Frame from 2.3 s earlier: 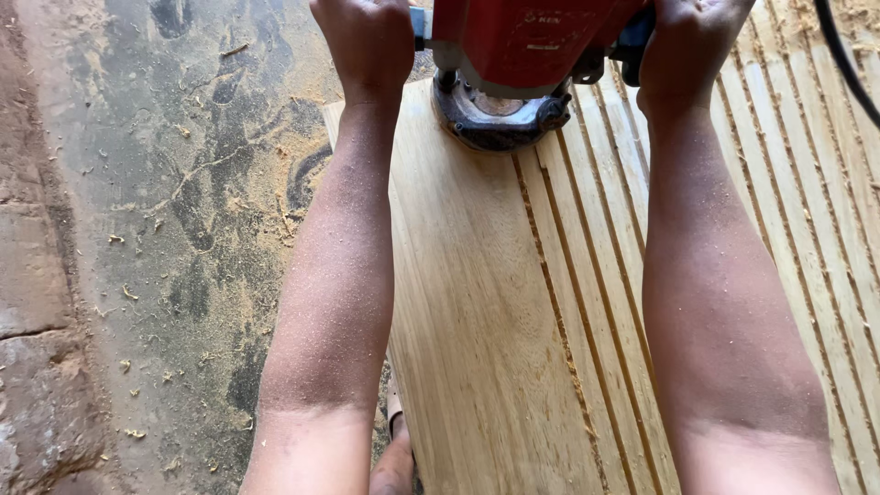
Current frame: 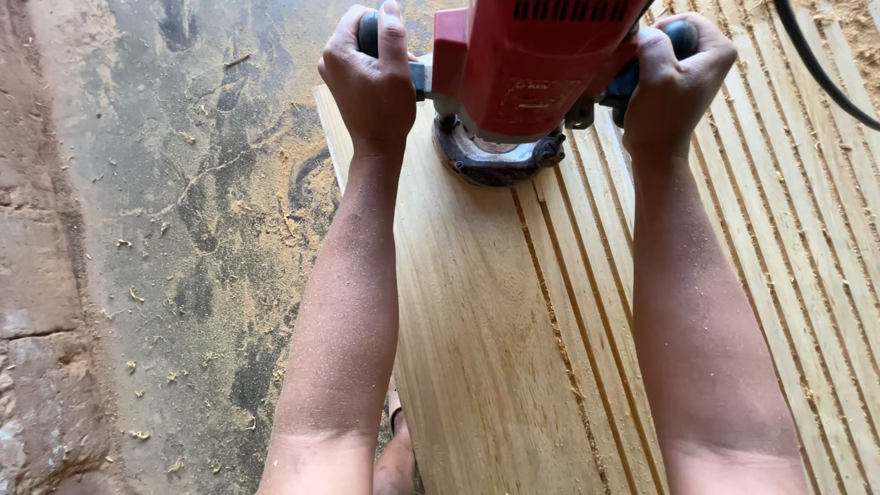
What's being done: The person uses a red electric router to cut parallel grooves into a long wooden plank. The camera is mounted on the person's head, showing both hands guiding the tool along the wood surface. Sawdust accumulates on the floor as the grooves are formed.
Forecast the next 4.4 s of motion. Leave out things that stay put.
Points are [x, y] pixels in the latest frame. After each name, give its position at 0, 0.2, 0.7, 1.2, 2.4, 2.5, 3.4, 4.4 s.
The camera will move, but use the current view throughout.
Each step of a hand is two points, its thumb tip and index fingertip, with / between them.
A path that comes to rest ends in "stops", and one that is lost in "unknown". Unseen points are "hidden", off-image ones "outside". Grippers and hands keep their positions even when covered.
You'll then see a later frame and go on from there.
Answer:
red electric router: [523, 71] [517, 64] [505, 42] [493, 21] [552, 155] [560, 178] [592, 283] [614, 395]
right hand: [654, 40]/[663, 45] [655, 20]/[665, 29] unknown

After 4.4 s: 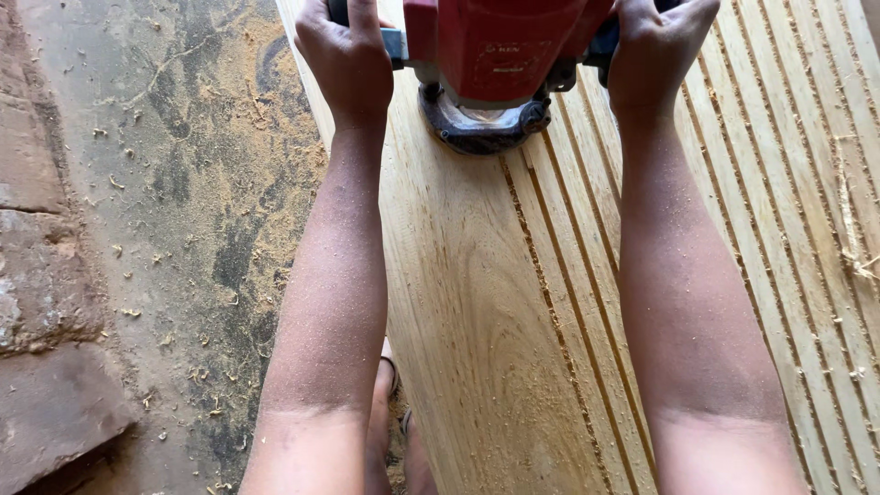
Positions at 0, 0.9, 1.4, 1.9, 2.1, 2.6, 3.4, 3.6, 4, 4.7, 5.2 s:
red electric router: [500, 49] [530, 124] [547, 176] [573, 247] [576, 264] [590, 299] [632, 398] [640, 431] [653, 473] outside outside
left hand: outside/[368, 15] [391, 74]/[398, 102] [413, 140]/[424, 155] [444, 225]/[449, 232] [455, 250]/[455, 257] [476, 293]/[473, 297] [507, 401]/[507, 396] [516, 437]/[515, 424] [534, 483]/[529, 468] outside outside

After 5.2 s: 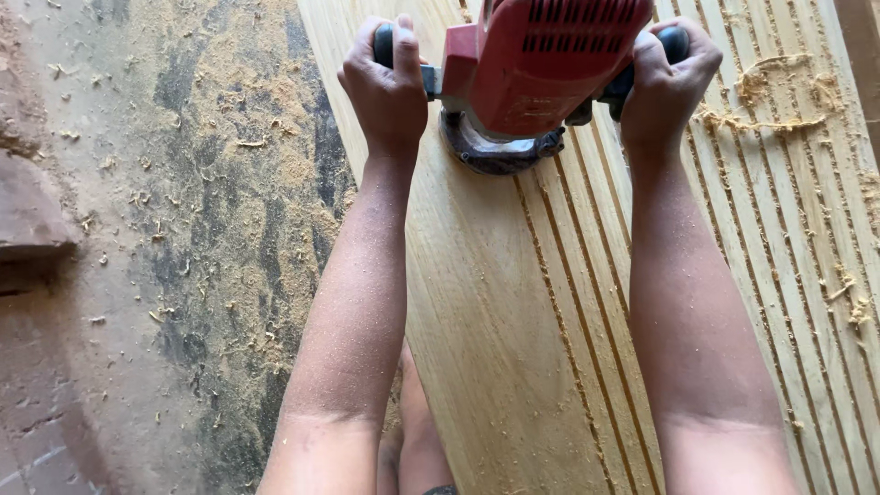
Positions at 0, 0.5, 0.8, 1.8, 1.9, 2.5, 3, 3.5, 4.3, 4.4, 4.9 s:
red electric router: [535, 76] [551, 126] [560, 153] [586, 246] [589, 254] [599, 292] [611, 334] [624, 376] [647, 445] [651, 454] outside
left hand: [403, 18]/[407, 53] [423, 77]/[424, 107] [436, 110]/[434, 136] [466, 216]/[468, 228] [470, 225]/[469, 236] [485, 276]/[486, 279] [500, 323]/[500, 323] [514, 367]/[511, 360] [545, 459]/[537, 453] [548, 470]/[540, 463] outside
right hand: [649, 40]/[656, 46] [663, 90]/[673, 89] [672, 115]/[678, 117] [694, 208]/[694, 218] [697, 216]/[697, 225] [707, 252]/[713, 253] [717, 296]/[724, 297] [729, 342]/[726, 346] [751, 402]/[755, 405] [755, 410]/[767, 410] [772, 463]/[786, 462]

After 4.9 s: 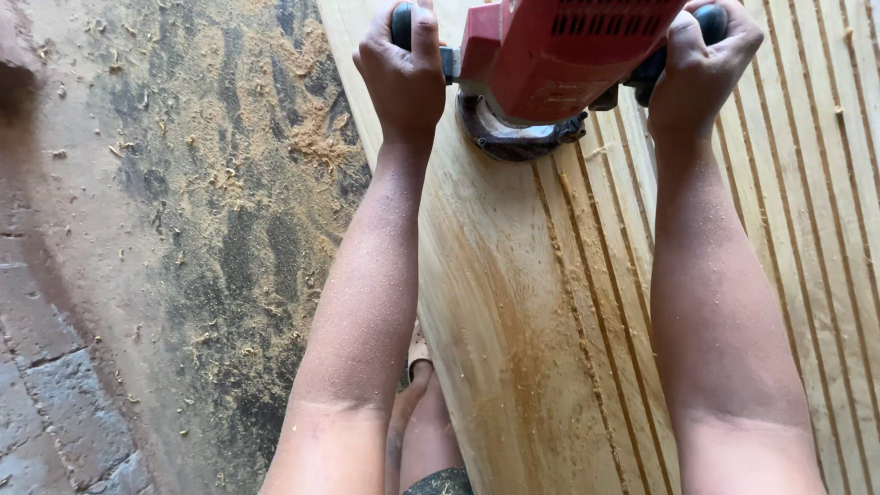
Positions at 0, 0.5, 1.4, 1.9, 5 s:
red electric router: [558, 62] [576, 116] [604, 192] [615, 218] [608, 329]
left hand: [424, 3]/[427, 36] [445, 62]/[446, 92] [474, 169]/[474, 189] [489, 203]/[486, 210] unknown
right hand: [682, 20]/[697, 18] [694, 75]/[696, 85] [711, 173]/[705, 188] [719, 194]/[712, 218] [765, 326]/[794, 308]

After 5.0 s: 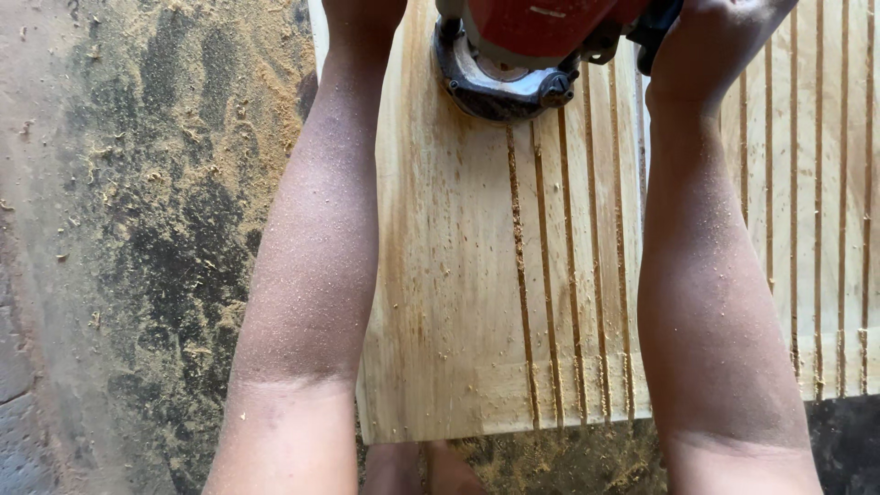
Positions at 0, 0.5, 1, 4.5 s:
red electric router: [533, 30] [541, 83] [555, 173] [566, 303]
right hand: outside [712, 49]/[743, 40] [706, 153]/[728, 150] [758, 307]/[736, 288]

